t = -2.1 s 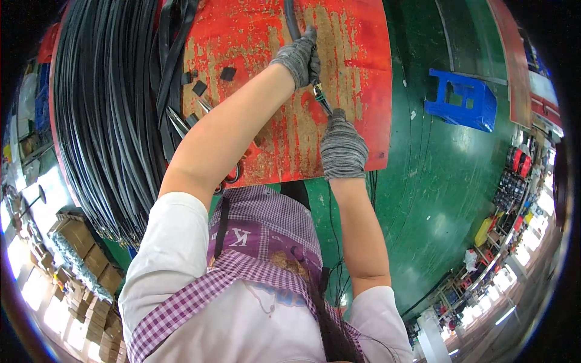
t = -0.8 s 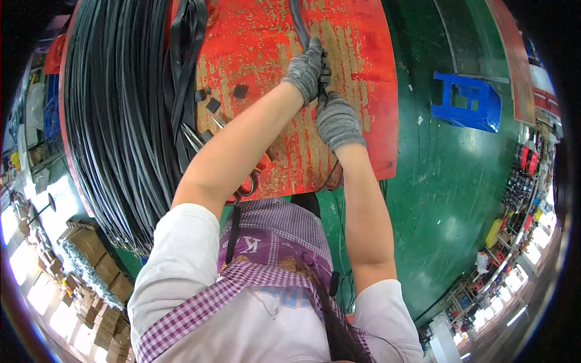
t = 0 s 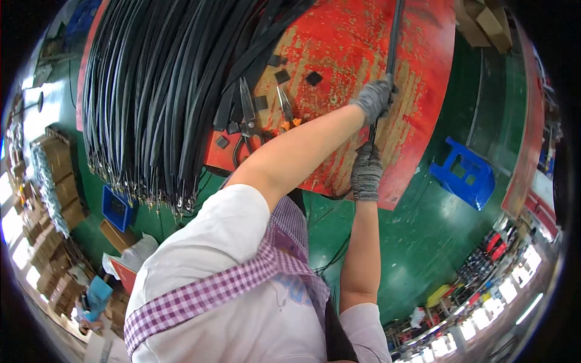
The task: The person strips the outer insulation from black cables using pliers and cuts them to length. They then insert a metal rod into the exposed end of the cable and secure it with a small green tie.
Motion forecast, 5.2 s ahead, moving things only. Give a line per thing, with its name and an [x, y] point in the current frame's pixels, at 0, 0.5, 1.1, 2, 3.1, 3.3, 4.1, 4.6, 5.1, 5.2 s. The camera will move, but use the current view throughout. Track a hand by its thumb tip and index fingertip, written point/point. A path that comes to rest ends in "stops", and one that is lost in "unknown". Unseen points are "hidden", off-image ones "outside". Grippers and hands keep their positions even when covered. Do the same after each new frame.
orange-handled needle-nose pliers: [288, 113] [288, 113] [346, 118] [378, 177] [352, 200] [349, 194] [355, 195] stops
long flat black cable sleeve: [394, 45] [378, 53] [381, 64] [392, 86] [388, 108] [379, 114] [379, 151] [373, 167] [374, 162] [375, 159]
bunch of thin black cables: [340, 196] [332, 188] [329, 199] [343, 183] [338, 202] [334, 199] [315, 193] [313, 203] [312, 211] [317, 208]
left hand: [386, 74]/[390, 87] [369, 117]/[373, 115] [371, 110]/[376, 100] [376, 135]/[380, 127] [331, 216]/[331, 202] [329, 211]/[326, 200] [291, 205]/[290, 198] [287, 217]/[283, 209] [294, 227]/[290, 221] [302, 221]/[297, 211]
right hand: [361, 152]/[364, 145] [349, 147]/[365, 133] [319, 132]/[334, 120] [379, 191]/[365, 174] [343, 207]/[343, 206] [340, 200]/[340, 201] [348, 196]/[348, 196] stops

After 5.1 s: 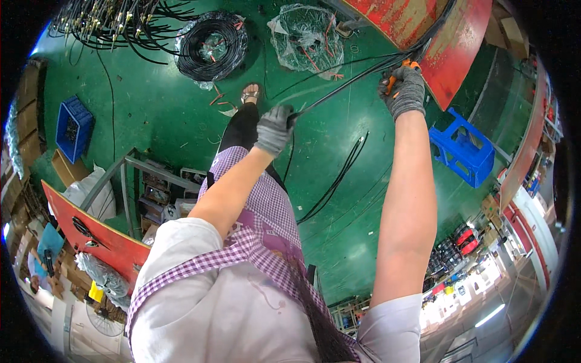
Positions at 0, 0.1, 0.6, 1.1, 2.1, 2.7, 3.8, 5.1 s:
orange-handled needle-nose pliers: [409, 64] [409, 63] [408, 65] [408, 66] [383, 53] [376, 56] [385, 65] [393, 65]
long flat black cable sleeve: [439, 22] [441, 20] [438, 17] [440, 17] outside outside outside hidden
bunch of thin black cables: [329, 96] [335, 94] [366, 86] [342, 109] [310, 102] [334, 96] [328, 93] [324, 100]
left hand: [294, 120]/[291, 107] [308, 113]/[304, 95] [359, 109]/[350, 103] [327, 138]/[318, 137] [290, 158]/[281, 152] [333, 116]/[333, 109] [358, 95]/[359, 81] [290, 144]/[288, 141]
right hand: [396, 70]/[397, 71] [396, 71]/[396, 71] [396, 74]/[397, 72] [393, 73]/[395, 73] [376, 55]/[369, 62] [367, 59]/[357, 63] [375, 63]/[370, 70] [384, 65]/[379, 71]

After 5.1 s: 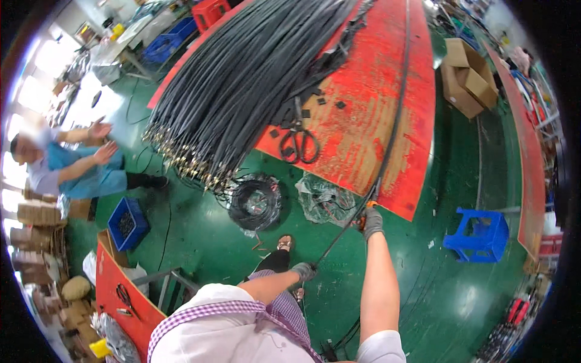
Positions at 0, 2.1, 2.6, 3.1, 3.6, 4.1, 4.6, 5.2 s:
orange-handled needle-nose pliers: [371, 203] [383, 208] [380, 199] [386, 161] [385, 162] [386, 157] [373, 182] [363, 203]
long flat black cable sleeve: [400, 100] [386, 103] [390, 92] [392, 95] [394, 91] [399, 89] [396, 105] [387, 143]
bunch of thin black cables: [334, 242] [344, 189] [353, 169] [359, 170] [363, 168] [361, 182] [360, 184] [340, 205]
left hand: [312, 277]/[310, 275] [335, 213]/[334, 209] [345, 173]/[340, 165] [377, 141]/[380, 138] [380, 142]/[379, 137] [381, 147]/[381, 141] [354, 194]/[352, 193] [335, 219]/[328, 203]
right hand: [365, 206]/[363, 211] [378, 222]/[367, 205] [376, 205]/[364, 199] [391, 170]/[378, 169] [388, 172]/[380, 171] [382, 166]/[381, 170] [368, 191]/[365, 190] [358, 208]/[355, 210]

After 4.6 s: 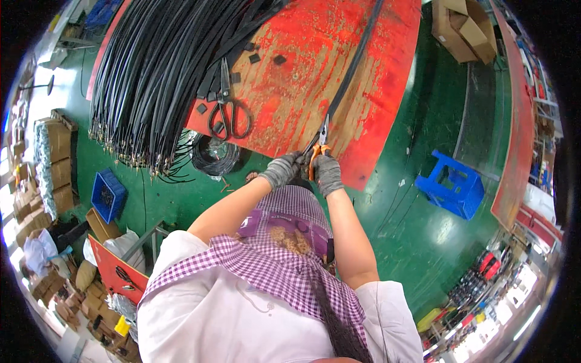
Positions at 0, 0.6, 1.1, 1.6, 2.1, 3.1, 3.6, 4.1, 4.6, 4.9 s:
orange-handled needle-nose pliers: [321, 148] [312, 167] [320, 162] [322, 162] [320, 159] [320, 158] [317, 158] [311, 157] stops
long flat black cable sleeve: [359, 56] [343, 102] [338, 105] [338, 68] [339, 68] [341, 97] [345, 80] [339, 87] [330, 108] [327, 116]
bunch of thin black cables: [308, 148] [288, 169] [295, 176] [292, 197] [292, 192] [286, 199] [291, 182] [281, 188] [277, 178] [273, 183]
left hand: [300, 161]/[299, 157] [283, 183]/[275, 165] [289, 188]/[285, 182] [270, 218]/[267, 218] [278, 217]/[274, 215] [266, 230]/[263, 229] [283, 208]/[281, 204] [264, 238]/[264, 232] [269, 199]/[271, 193] [258, 212]/[257, 209]
right hand: [315, 159]/[312, 156] [307, 173]/[304, 174] [313, 166]/[312, 168] [315, 168]/[319, 162] [313, 167]/[315, 164] [313, 163]/[310, 166] [309, 162]/[306, 167] [303, 164]/[305, 166] [302, 163]/[304, 162] [304, 163]/[301, 162]

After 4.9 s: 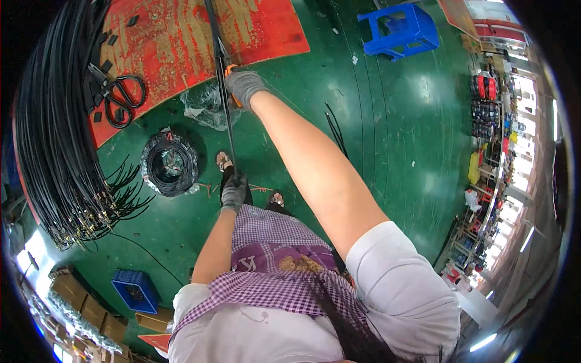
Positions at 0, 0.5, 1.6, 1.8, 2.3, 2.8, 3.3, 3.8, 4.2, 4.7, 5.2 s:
orange-handled needle-nose pliers: [230, 69] [239, 68] [238, 71] [245, 69] [237, 71] [235, 70] [236, 72] [241, 70] [237, 70] [237, 70] [243, 69]
long flat black cable sleeve: [213, 23] [217, 21] [213, 18] [221, 11] outside outside outside outside outside outside outside
bunch of thin black cables: [230, 136] [238, 144] [248, 149] [243, 140] [230, 130] [235, 128] [234, 132] [236, 130] [233, 131] [237, 128] [238, 127]
left hand: [239, 176]/[237, 174] [237, 192]/[233, 192] [252, 201]/[251, 196] [250, 190]/[249, 188] [236, 184]/[229, 181] [238, 177]/[235, 175] stops
right hand: [230, 81]/[230, 84] [232, 75]/[238, 81] [235, 80]/[244, 87] [239, 81]/[246, 86] [234, 80]/[235, 83] [233, 77]/[234, 81] [233, 76]/[235, 82] [235, 76]/[237, 82] [233, 79]/[235, 83] [230, 77]/[231, 82] [237, 79]/[238, 81]

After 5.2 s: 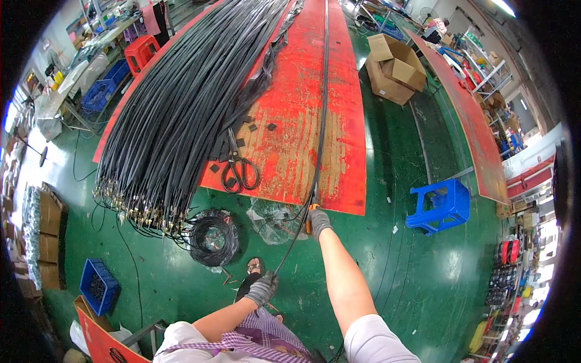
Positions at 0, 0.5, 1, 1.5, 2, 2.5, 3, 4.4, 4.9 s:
long flat black cable sleeve: [324, 109] [321, 109] [322, 109] [321, 108] [318, 108] [325, 107] [316, 131] [317, 146] [317, 145]
bunch of thin black cables: [291, 245] [290, 246] [290, 246] [290, 245] [288, 245] [292, 244] [287, 240] [301, 213] [301, 213]
left hand: [274, 279]/[270, 276] [274, 279]/[270, 277] [274, 279]/[270, 276] [274, 280]/[271, 277] [275, 280]/[272, 278] [275, 279]/[272, 278] [273, 274]/[268, 265] [283, 249]/[287, 249] [270, 251]/[272, 250]

